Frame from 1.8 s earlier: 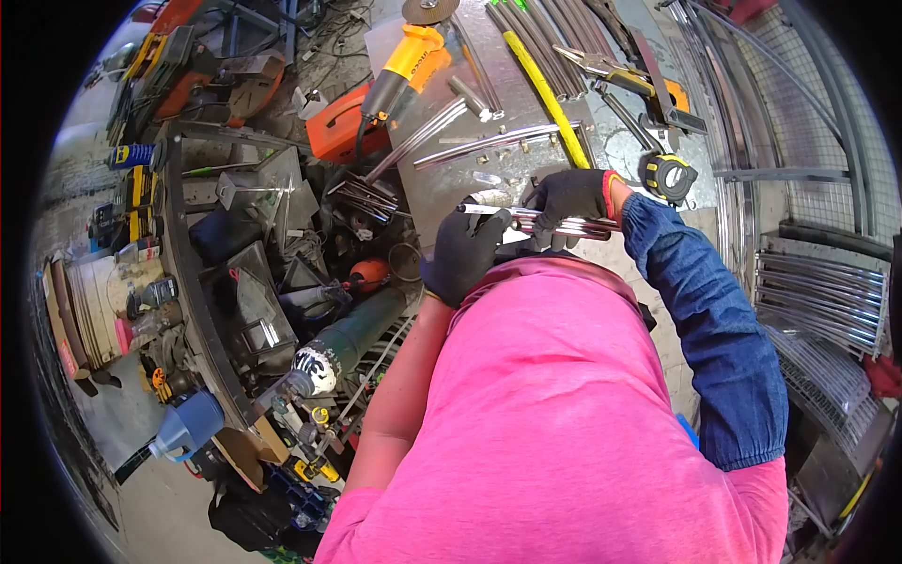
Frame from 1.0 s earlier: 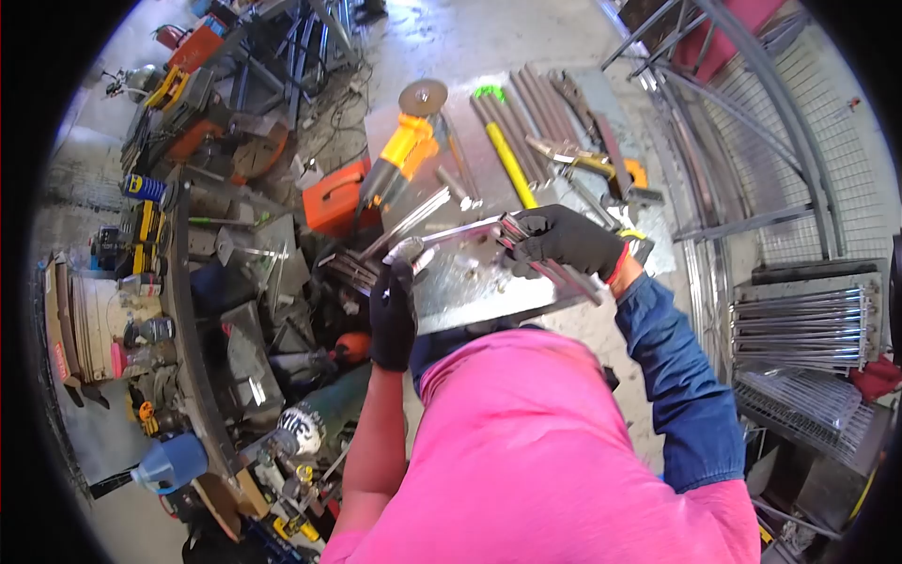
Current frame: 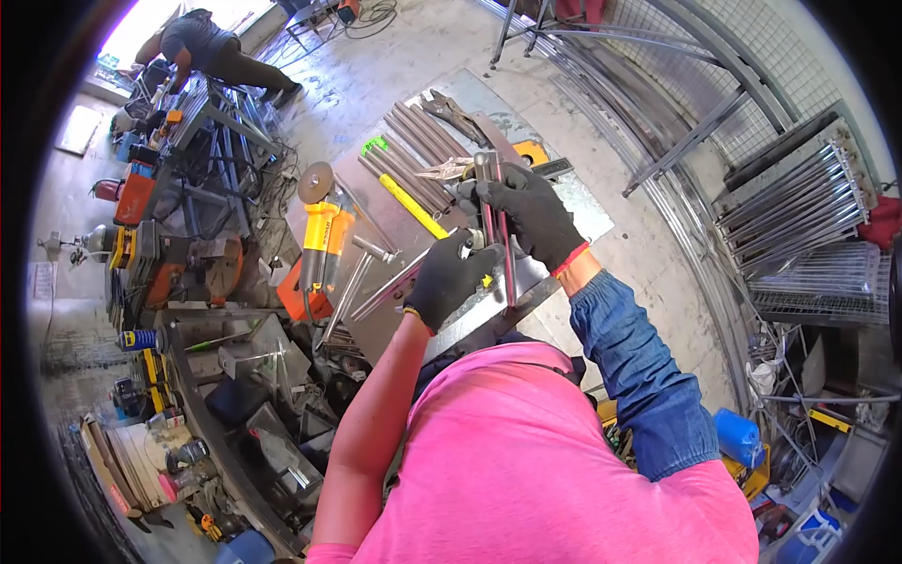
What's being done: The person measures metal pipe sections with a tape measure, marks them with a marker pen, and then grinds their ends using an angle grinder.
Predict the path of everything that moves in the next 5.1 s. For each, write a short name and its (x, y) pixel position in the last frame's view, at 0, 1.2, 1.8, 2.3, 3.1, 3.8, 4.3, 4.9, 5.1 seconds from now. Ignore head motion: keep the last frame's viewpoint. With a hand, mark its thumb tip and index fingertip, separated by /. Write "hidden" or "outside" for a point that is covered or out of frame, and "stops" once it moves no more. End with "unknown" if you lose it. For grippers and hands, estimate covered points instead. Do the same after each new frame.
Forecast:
white marker pen: hidden (355, 304) hidden hidden hidden hidden hidden (275, 325) (291, 321)
yellow measuring tape strip: (416, 209) (416, 209) (416, 209) (416, 209) (391, 196) (328, 198) (324, 203) (345, 222) (338, 229)
shiny metal pipe section: (503, 230) (489, 247) (350, 311) (350, 300) (353, 300) (360, 313) (358, 320) (351, 331) (345, 333)
shiny metal pipe section: (486, 211) (435, 209) hidden hidden hidden hidden hidden hidden hidden
left hand: (496, 252)/(485, 252) (382, 293)/(382, 282) (366, 348)/(353, 326) (352, 328)/(353, 318) (353, 311)/(350, 310) (368, 317)/(370, 309) (364, 320)/(363, 311) (271, 324)/(288, 322) (288, 325)/(300, 306)
right hand: (485, 185)/(472, 178) (491, 236)/(471, 206) (344, 314)/(339, 298) (326, 316)/(328, 290) (451, 238)/(449, 231) (353, 295)/(359, 265) (340, 300)/(347, 271) (340, 319)/(351, 295) (336, 328)/(340, 303)

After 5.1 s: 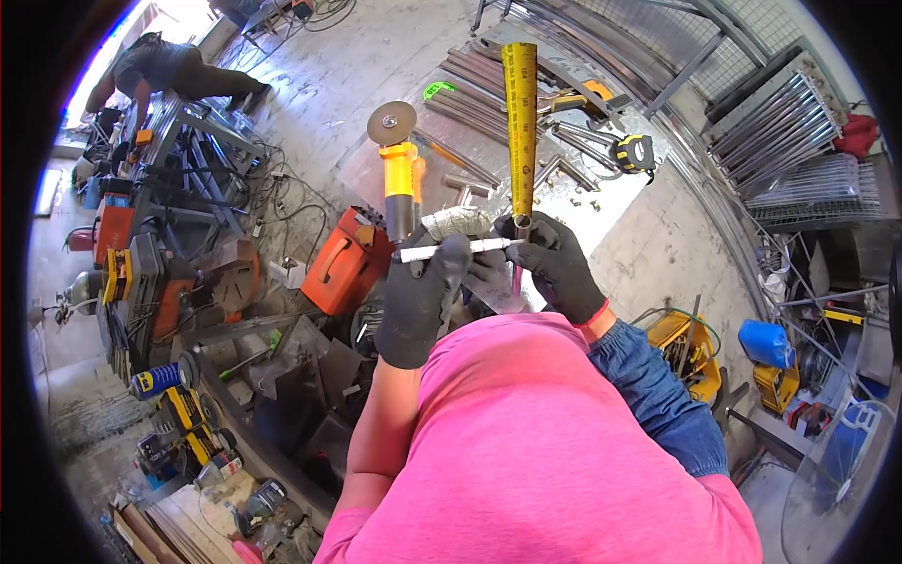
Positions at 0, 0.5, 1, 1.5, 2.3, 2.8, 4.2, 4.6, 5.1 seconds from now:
yellow measuring tape strip: (521, 130) (510, 148) (513, 150) (516, 149) (522, 144) (533, 139) (558, 158) (562, 158) (565, 162)
left hand: (456, 253)/(462, 230) (476, 249)/(473, 231) (488, 253)/(490, 236) (489, 258)/(491, 237) (474, 254)/(476, 237) (484, 248)/(489, 232) (497, 255)/(501, 243) stops
right hand: (514, 248)/(502, 223) (511, 257)/(496, 233) (506, 265)/(495, 241) (506, 263)/(495, 242) (511, 260)/(499, 241) (534, 235)/(512, 238) (540, 235)/(517, 218) (529, 240)/(513, 219) (533, 237)/(514, 219)

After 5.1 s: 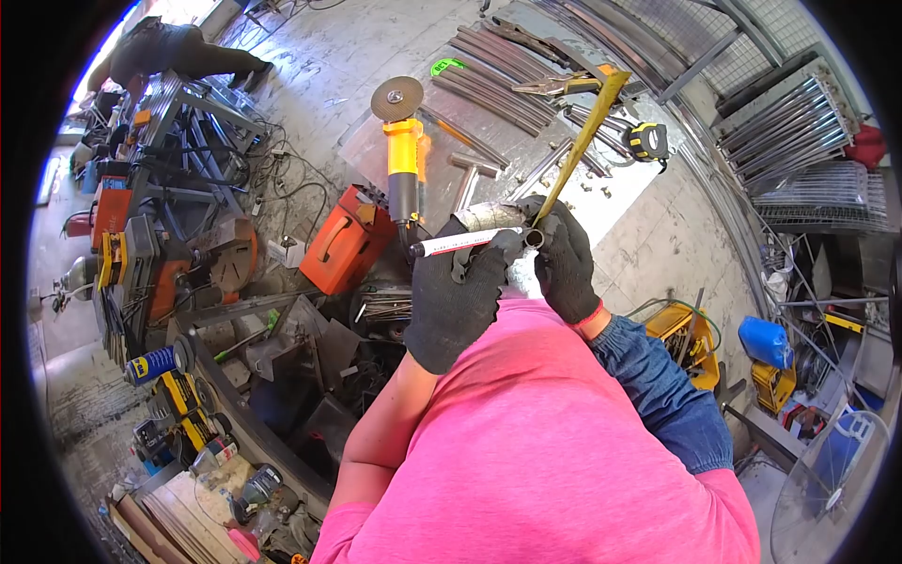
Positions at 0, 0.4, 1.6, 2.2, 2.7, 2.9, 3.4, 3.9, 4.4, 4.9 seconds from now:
white marker pen: (464, 243) (461, 243) (463, 230) (458, 225) (429, 235) (426, 222) (472, 220) (433, 238) (419, 240) (412, 216)
yellow measuring tape strip: (581, 145) (582, 143) (552, 63) (552, 62) (569, 56) (596, 72) (553, 103) (456, 174) (409, 179) (414, 168)
shiny metal pipe section: (534, 240) (534, 239) (529, 223) (529, 223) (534, 223) (540, 223) (522, 232) (496, 246) (483, 255) (490, 240)
left hand: (507, 241)/(511, 223) (508, 243)/(511, 220) (509, 212)/(497, 177) (508, 212)/(502, 179) (463, 221)/(462, 179) (445, 225)/(446, 196) (477, 231)/(473, 198) (456, 230)/(451, 198) (449, 220)/(439, 214) (438, 190)/(435, 198)
right hand: (545, 222)/(525, 201) (556, 213)/(524, 200) (556, 163)/(522, 149) (556, 163)/(519, 154) (554, 166)/(523, 157) (566, 177)/(532, 162) (547, 188)/(508, 174) (501, 220)/(476, 208) (490, 227)/(464, 218) (475, 245)/(462, 191)

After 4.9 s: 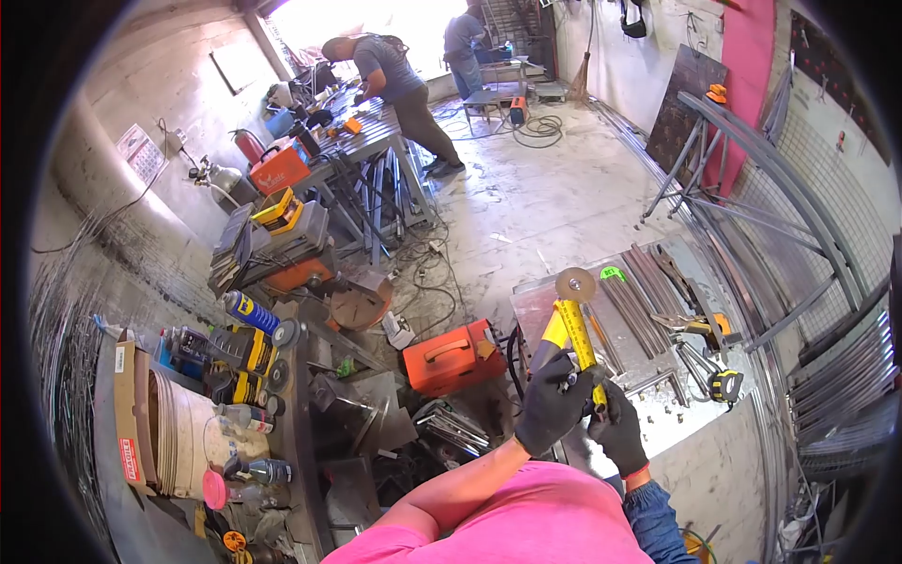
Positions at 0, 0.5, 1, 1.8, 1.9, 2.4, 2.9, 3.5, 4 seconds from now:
white marker pen: (569, 381) (580, 392) (589, 402) (547, 377) (551, 384) (587, 410) stops
yellow measuring tape strip: (581, 350) (558, 295) (571, 426) (601, 360) (607, 366) (642, 393) (643, 397) (636, 390) (635, 397)
shiny metal pipe section: (598, 419) (636, 415) (652, 405) (634, 408) (639, 409) (640, 404) (640, 403) (642, 409) (640, 412)
left hand: (594, 373)/(588, 377) (567, 316)/(555, 326) (588, 439)/(580, 424) (576, 373)/(582, 361) (580, 379)/(589, 367) (611, 410)/(623, 390) (614, 412)/(624, 393) (604, 399)/(616, 387) (602, 402)/(615, 388)
right hand: (588, 418)/(596, 379) (648, 384)/(655, 361) (644, 395)/(649, 356) (674, 375)/(660, 342) (677, 375)/(662, 342) (659, 389)/(651, 354) (636, 399)/(648, 362) (641, 394)/(647, 367) (643, 396)/(643, 369)

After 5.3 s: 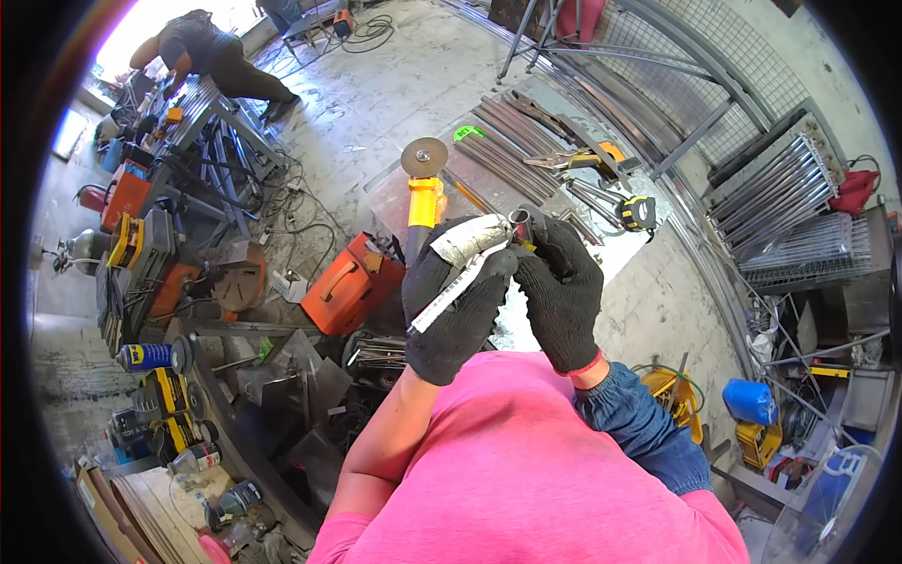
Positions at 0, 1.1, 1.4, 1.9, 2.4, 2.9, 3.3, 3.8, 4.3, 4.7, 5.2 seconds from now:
white marker pen: (454, 289) (438, 285) (462, 279) (460, 290) (464, 300) (464, 307) (459, 302) (459, 299) (465, 297) stops
yellow measuring tape strip: (523, 245) (519, 248) (530, 242) (530, 242) (528, 241) (526, 246) (517, 233) (518, 218) stops
shiny metal pipe section: (521, 233) (540, 265) (551, 258) (534, 235) (523, 228) (512, 233) (504, 226) (503, 226) (508, 226) stops
left hand: (506, 264)/(496, 231) (480, 256)/(473, 222) (494, 263)/(494, 238) (501, 272)/(503, 247) (500, 281)/(496, 258) (500, 285)/(496, 262) (491, 274)/(487, 252) (489, 268)/(486, 244) (492, 265)/(491, 242) (498, 262)/(499, 234) (492, 260)/(494, 230)
right hand: (514, 254)/(522, 219) (533, 242)/(533, 211) (552, 232)/(547, 202) (539, 235)/(544, 201) (534, 245)/(555, 203) (526, 250)/(550, 197) (525, 251)/(545, 207) (512, 258)/(528, 217) stops

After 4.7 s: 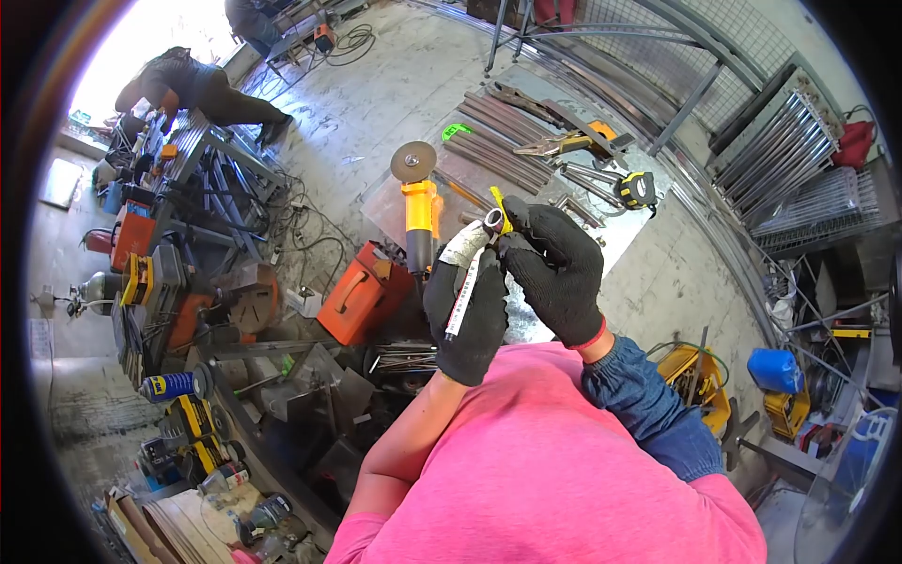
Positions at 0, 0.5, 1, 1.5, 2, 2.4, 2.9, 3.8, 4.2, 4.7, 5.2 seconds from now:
white marker pen: (464, 293) (460, 291) (474, 274) (468, 288) (451, 284) (441, 281) (436, 266) (440, 268) (439, 268) (429, 269) (387, 289)
yellow measuring tape strip: (500, 211) (498, 213) (524, 233) (528, 232) (523, 233) (516, 231) (513, 225) (511, 225) (511, 225) (495, 211) (514, 163)
shiny metal pipe section: (495, 221) (493, 222) (554, 258) (560, 256) (556, 264) (553, 266) (552, 260) (550, 261) (548, 261) (522, 190) (477, 213)
left hand: (487, 258)/(485, 230) (481, 256)/(480, 227) (502, 247)/(495, 225) (496, 264)/(489, 239) (480, 262)/(479, 239) (476, 257)/(471, 234) (471, 246)/(472, 232) (468, 248)/(466, 231) (469, 247)/(467, 232) (448, 250)/(442, 219) (419, 269)/(413, 234)
right hand: (504, 247)/(509, 211) (507, 252)/(510, 210) (555, 202)/(538, 196) (581, 191)/(558, 179) (578, 201)/(545, 196) (572, 190)/(536, 187) (562, 194)/(533, 189) (554, 198)/(534, 194) (551, 197)/(530, 192) (528, 216)/(526, 179) (498, 232)/(484, 196)

